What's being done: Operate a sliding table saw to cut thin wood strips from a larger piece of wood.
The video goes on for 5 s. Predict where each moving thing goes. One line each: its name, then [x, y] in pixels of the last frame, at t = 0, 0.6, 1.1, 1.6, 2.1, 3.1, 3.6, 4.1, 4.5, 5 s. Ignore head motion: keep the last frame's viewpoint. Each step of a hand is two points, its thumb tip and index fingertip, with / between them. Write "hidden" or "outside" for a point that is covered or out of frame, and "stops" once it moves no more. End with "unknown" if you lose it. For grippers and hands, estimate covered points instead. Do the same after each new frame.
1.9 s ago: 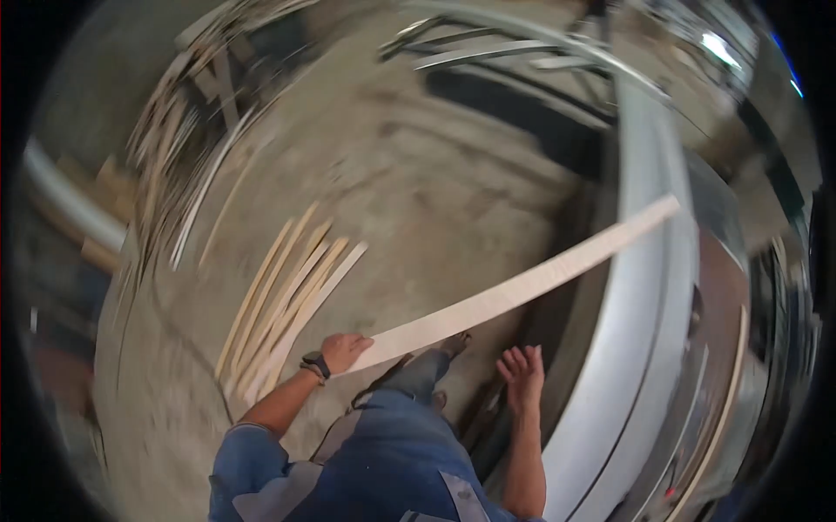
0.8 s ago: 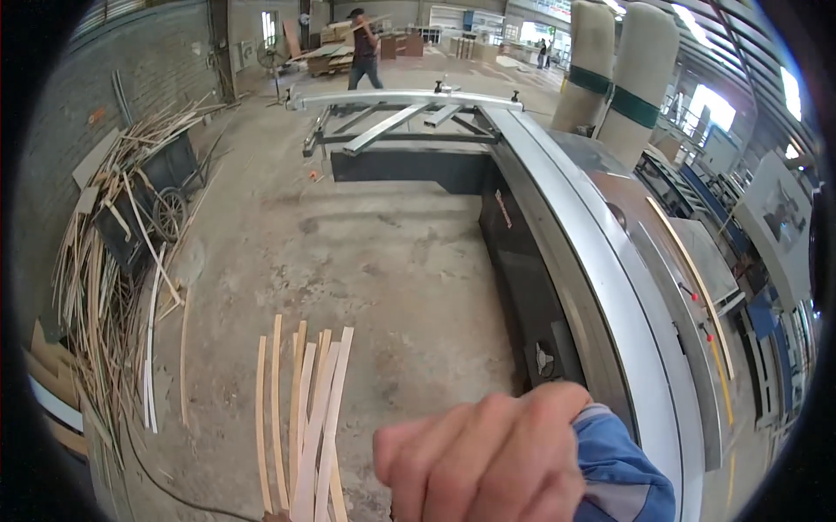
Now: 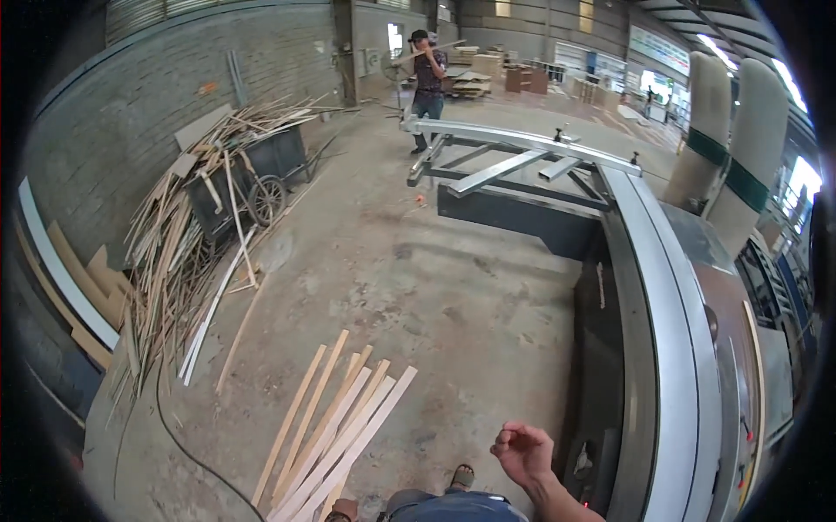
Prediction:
long brown wood strip: [426, 51] [426, 51] [426, 51] [426, 51] [426, 51] [165, 182] [173, 194] [216, 153] [261, 167] [264, 183]
left hand: [360, 498]/[356, 500] [348, 471]/[350, 475] [332, 469]/[334, 471] [332, 456]/[335, 463] [339, 465]/[338, 473] [157, 359]/[148, 361] [182, 370]/[168, 371] [203, 360]/[194, 359] [165, 359]/[160, 354] [185, 382]/[170, 372]
right hand: [528, 427]/[509, 428] [455, 380]/[471, 330] [471, 144]/[549, 60] [464, 134]/[520, 60] [435, 166]/[485, 92] [476, 256]/[487, 229] [490, 242]/[501, 217] [559, 135]/[572, 127] [556, 114]/[585, 110] [552, 130]/[575, 121]

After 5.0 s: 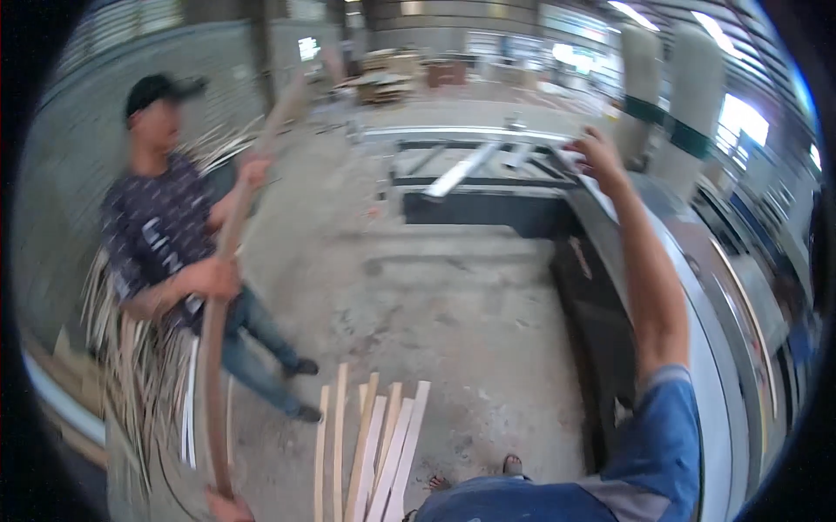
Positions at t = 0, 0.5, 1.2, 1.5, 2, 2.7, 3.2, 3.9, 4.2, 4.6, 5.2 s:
pale wood strip: [756, 320] [756, 320] [756, 320] [756, 320] [756, 320] [756, 320] [756, 320] [756, 320] [756, 320] [756, 320] [740, 327]
long brown wood strip: [231, 235] [240, 228] [238, 216] [221, 221] [209, 260] [209, 260] [209, 260] hidden hidden hidden hidden
aluminium sliding saw table with crosscut fence: [699, 326] [699, 326] [699, 326] [699, 326] [699, 326] [699, 326] [699, 326] [699, 326] [699, 326] [696, 334] [653, 331]
left hand: [230, 492]/[207, 487] [246, 511]/[231, 514] [242, 506]/[210, 510] [205, 290]/[221, 300] [356, 484]/[361, 487] [382, 496]/[377, 498] [372, 465]/[368, 462] [528, 435]/[529, 431] [618, 384]/[617, 379] [632, 309]/[625, 319] [637, 309]/[630, 324]
right hand: [576, 139]/[583, 127] [570, 130]/[581, 120] [589, 111]/[600, 101] [573, 103]/[586, 91] [568, 103]/[578, 96] [511, 410]/[516, 406] [519, 503]/[518, 508] [586, 515]/[585, 515] [698, 446]/[704, 438] [767, 393]/[771, 385] [761, 403]/[766, 388]

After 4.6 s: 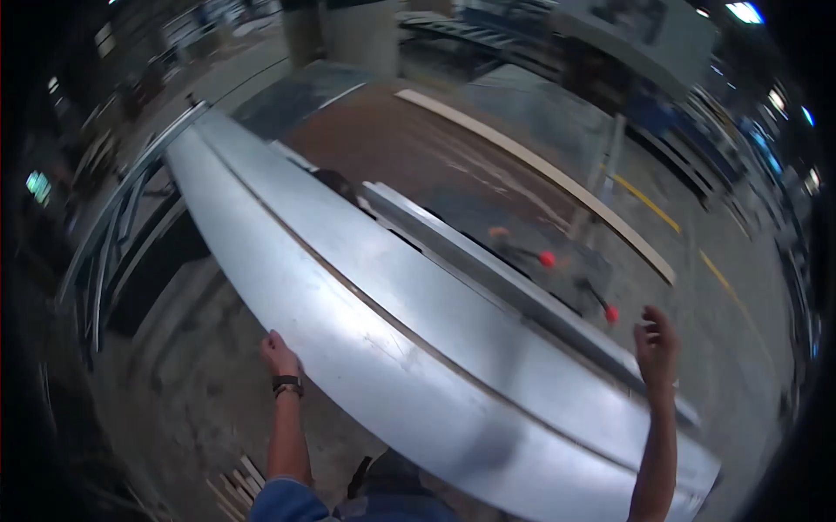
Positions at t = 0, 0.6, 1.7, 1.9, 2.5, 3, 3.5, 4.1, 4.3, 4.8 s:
pale wood strip: [551, 170] [539, 160] [429, 387] [458, 396] [491, 411] [523, 342] [538, 313] [500, 265] [492, 263] [484, 278]
aluminium sliding saw table with crosscut fence: [385, 313] [352, 296] [427, 376] [439, 391] [422, 353] [464, 357] [478, 370] [443, 332] [438, 336] [432, 348]
left hand: [273, 329]/[280, 339] [270, 334]/[279, 353] [377, 387]/[383, 393] [421, 426]/[426, 437] [290, 325]/[294, 332] [402, 283]/[380, 268] [422, 223]/[397, 205] [382, 166]/[360, 155] [371, 161]/[352, 151] [354, 163]/[345, 155]
right hand: [640, 330]/[647, 311] [646, 249]/[643, 226] [547, 493]/[548, 477] [563, 479]/[572, 456] [554, 472]/[564, 450] [591, 411]/[592, 388] [575, 354]/[561, 322] [514, 277]/[497, 247] [501, 272]/[483, 242] [496, 283]/[481, 255]

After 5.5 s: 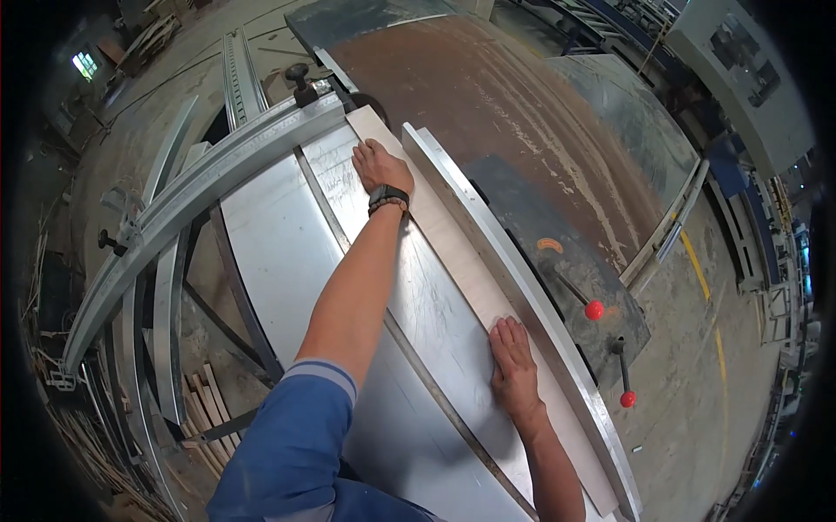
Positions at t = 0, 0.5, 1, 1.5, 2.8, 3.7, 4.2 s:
pale wood strip: [491, 300] [478, 281] [467, 280] [454, 277] [436, 261] [413, 229] [396, 214]
aluminium sliding saw table with crosscut fence: [418, 372] [414, 357] [397, 343] [380, 326] [366, 310] [355, 296] [344, 290]
left hand: [386, 156]/[368, 141] [427, 215]/[400, 195] [402, 198]/[381, 178] [375, 179]/[360, 163] [389, 199]/[369, 183] [399, 214]/[385, 200] [388, 208]/[369, 191]
right hand: [505, 358]/[495, 328] [480, 317]/[469, 290] [512, 392]/[505, 375] [503, 375]/[490, 355] [516, 391]/[507, 374] [475, 334]/[456, 308] [455, 352]/[464, 328]

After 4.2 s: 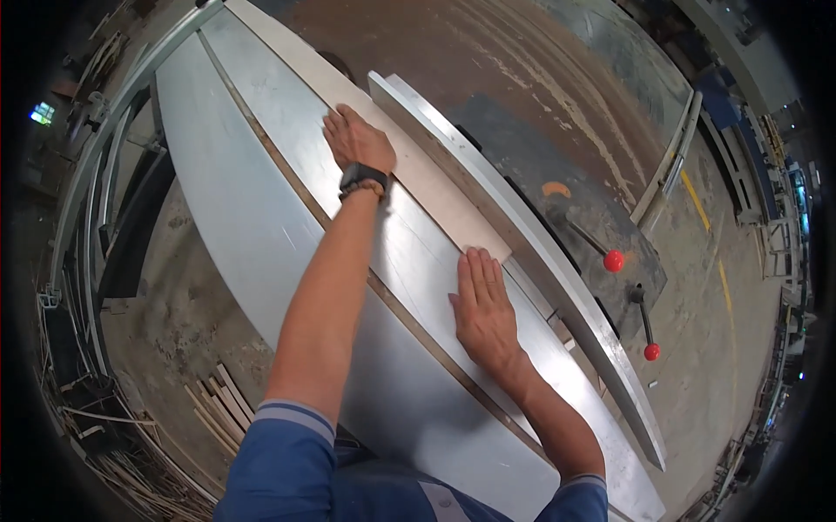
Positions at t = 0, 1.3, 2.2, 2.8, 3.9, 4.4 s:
pale wood strip: [372, 120] [333, 87] [314, 66] [308, 57] [254, 214] [238, 387]
aluminium sliding saw table with crosscut fence: [307, 202] [287, 171] [268, 134] [252, 108] [209, 83] [209, 83]
left hand: [365, 126]/[341, 108] [351, 110]/[329, 96] [326, 83]/[311, 76] [317, 74]/[300, 65] [226, 337]/[244, 341] [266, 487]/[278, 486]
right hand: [456, 288]/[465, 254] [369, 204]/[382, 161] [330, 164]/[348, 121] [314, 150]/[335, 105] [296, 435]/[281, 411] [372, 425]/[369, 412]

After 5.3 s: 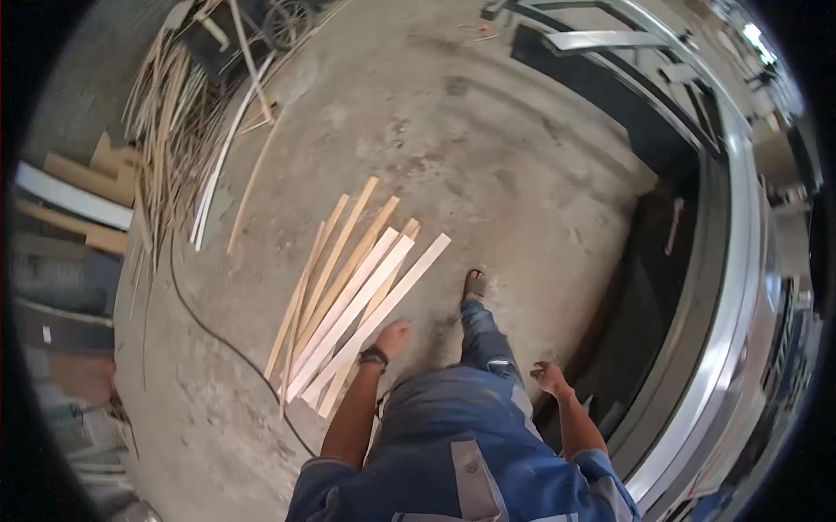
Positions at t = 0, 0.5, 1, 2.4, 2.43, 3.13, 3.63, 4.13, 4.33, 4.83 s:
orange air blow gun with clear hose: [485, 31] [485, 31] [485, 31] [485, 31] [485, 31] [456, 7] outside outside outside outside
left hand: [411, 329]/[409, 320] [382, 249]/[380, 249] [363, 105]/[361, 116] [367, 3]/[364, 9] [366, 3]/[363, 8] outside outside outside outside outside
right hand: [532, 373]/[535, 366] [539, 233]/[542, 231] [442, 98]/[446, 102] [455, 41]/[456, 46] [453, 38]/[454, 44] outside outside outside outside outside

